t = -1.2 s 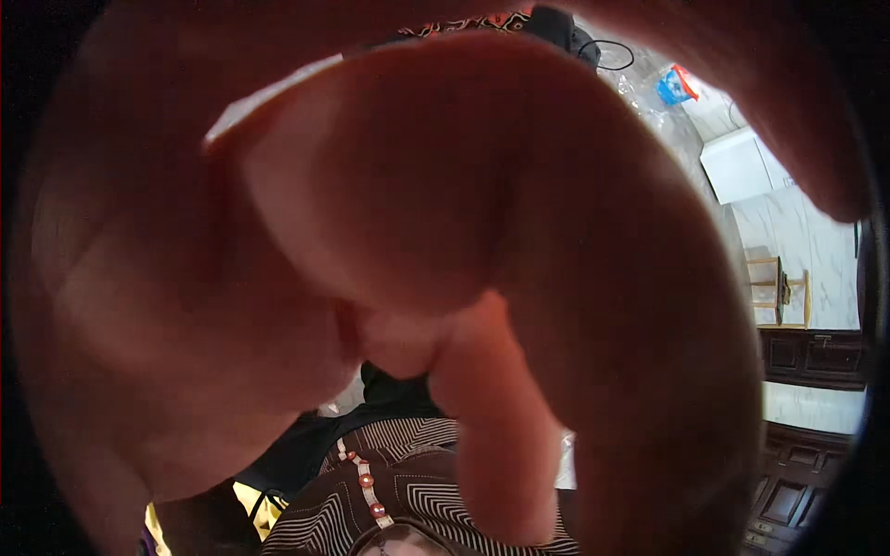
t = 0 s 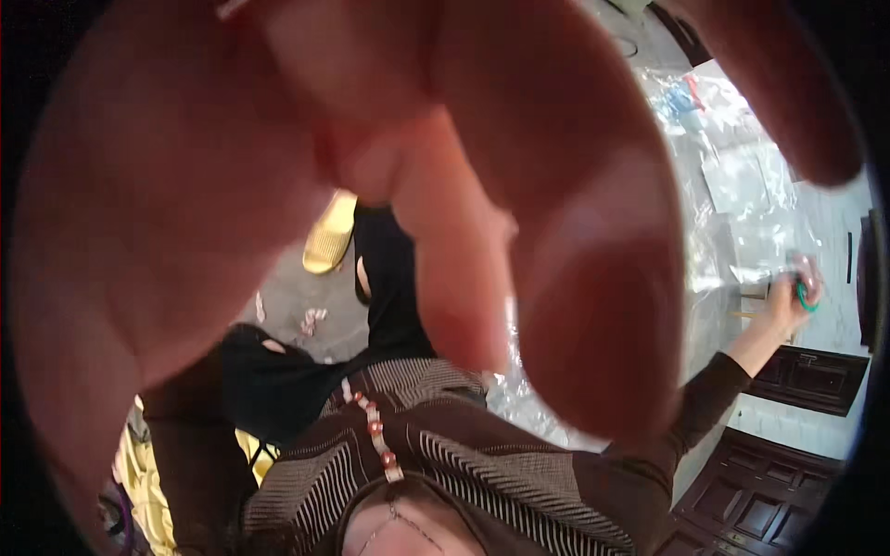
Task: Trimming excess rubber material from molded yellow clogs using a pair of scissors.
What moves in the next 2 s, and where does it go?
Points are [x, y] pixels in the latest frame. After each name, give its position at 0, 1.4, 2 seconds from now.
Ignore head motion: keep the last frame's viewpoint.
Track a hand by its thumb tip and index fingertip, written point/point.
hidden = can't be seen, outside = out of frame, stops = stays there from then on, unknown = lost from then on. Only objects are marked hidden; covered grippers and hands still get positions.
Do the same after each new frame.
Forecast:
green-handled scissors: [802, 293] [605, 227] [566, 268]
clear plastic bag: [733, 188] [558, 189] [559, 166]
left hand: [468, 128]/outside [509, 218]/[506, 216] [518, 179]/[510, 185]
right hand: [811, 281]/[812, 268] [594, 222]/[599, 215] [555, 266]/[569, 260]

